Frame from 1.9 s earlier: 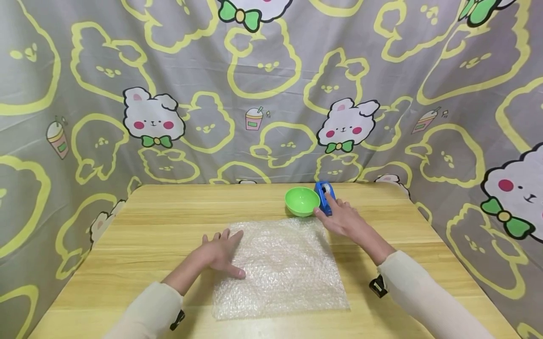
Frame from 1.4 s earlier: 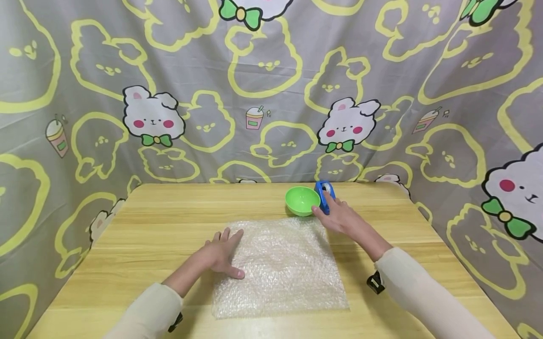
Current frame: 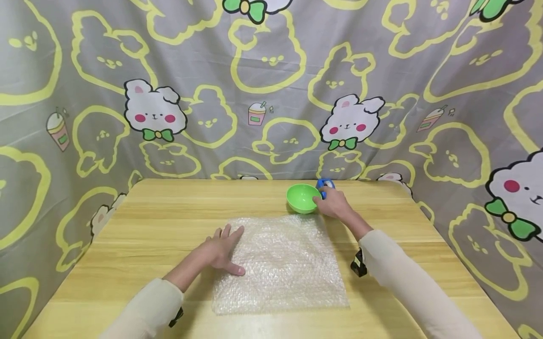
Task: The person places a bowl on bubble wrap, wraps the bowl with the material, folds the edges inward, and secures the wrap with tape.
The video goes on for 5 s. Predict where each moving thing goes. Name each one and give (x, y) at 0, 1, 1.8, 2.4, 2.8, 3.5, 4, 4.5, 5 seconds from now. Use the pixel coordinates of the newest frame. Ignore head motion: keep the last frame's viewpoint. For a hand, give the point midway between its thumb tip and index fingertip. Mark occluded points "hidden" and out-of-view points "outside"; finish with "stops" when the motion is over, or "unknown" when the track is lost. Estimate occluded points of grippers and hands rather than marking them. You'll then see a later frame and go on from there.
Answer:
green plastic bowl: (304, 198) (304, 198) (298, 196) (280, 223) (278, 241) stops
right hand: (318, 192) (323, 195) (317, 193) (296, 214) (293, 229) (292, 230) (305, 219) (307, 243) (307, 240)

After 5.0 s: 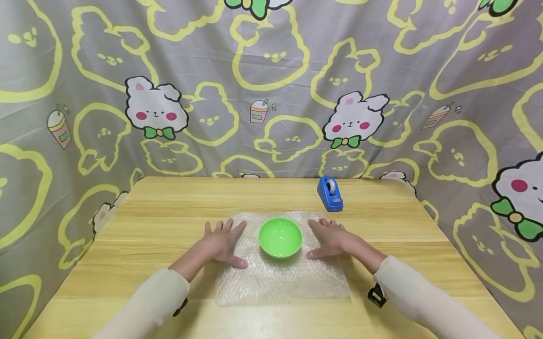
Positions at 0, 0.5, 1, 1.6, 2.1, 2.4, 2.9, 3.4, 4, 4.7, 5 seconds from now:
left hand: (244, 245) (245, 240) (245, 240) (245, 240) (245, 240) (246, 240) (242, 215) (238, 213) (246, 210) (266, 209) (277, 217)
right hand: (309, 239) (309, 228) (301, 217) (284, 228) (284, 231) stops

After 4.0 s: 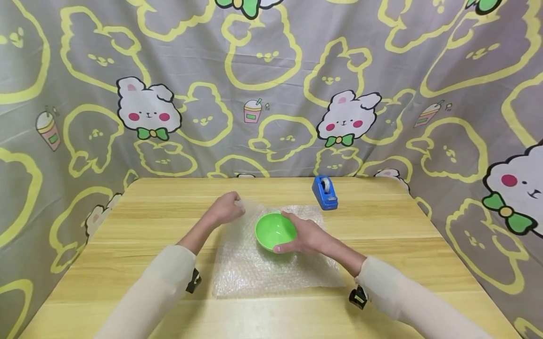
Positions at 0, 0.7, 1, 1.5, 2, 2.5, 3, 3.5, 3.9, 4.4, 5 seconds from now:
left hand: (240, 209) (261, 209) (271, 216) (263, 225) (265, 225) (268, 226) (268, 229) stops

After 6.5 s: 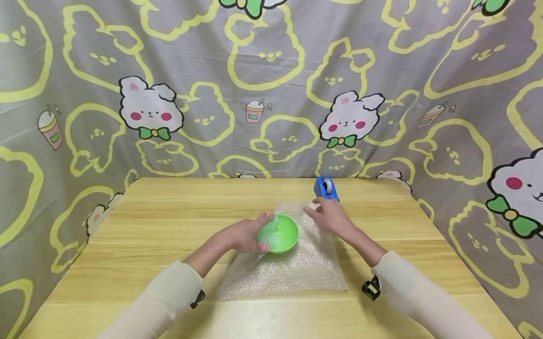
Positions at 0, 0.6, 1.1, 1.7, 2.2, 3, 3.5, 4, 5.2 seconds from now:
right hand: (310, 206) (318, 215) (310, 213) (292, 215) (286, 226) (287, 230) (291, 226) (288, 220) (287, 221)

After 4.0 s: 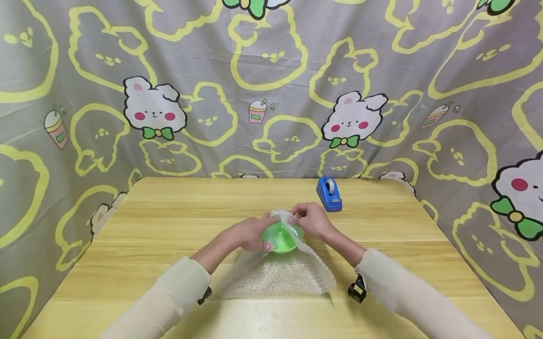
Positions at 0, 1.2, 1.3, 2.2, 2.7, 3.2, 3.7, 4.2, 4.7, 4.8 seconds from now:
right hand: (291, 220) (289, 221) (289, 221) (293, 219) (292, 219) (298, 220) (312, 241) (319, 244) (316, 255) (317, 254)

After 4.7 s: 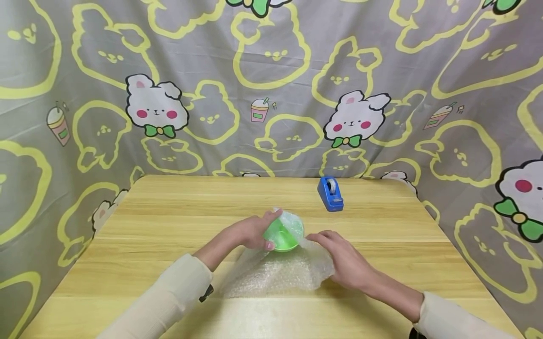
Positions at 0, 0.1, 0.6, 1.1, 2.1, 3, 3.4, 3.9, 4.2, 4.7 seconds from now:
clear bubble wrap sheet: (281, 256) (281, 255) (275, 253) (271, 252) stops
right hand: (318, 255) (318, 254) (314, 245) (306, 230) (292, 218) (294, 217) (293, 217) (292, 215) (288, 224) (288, 228)

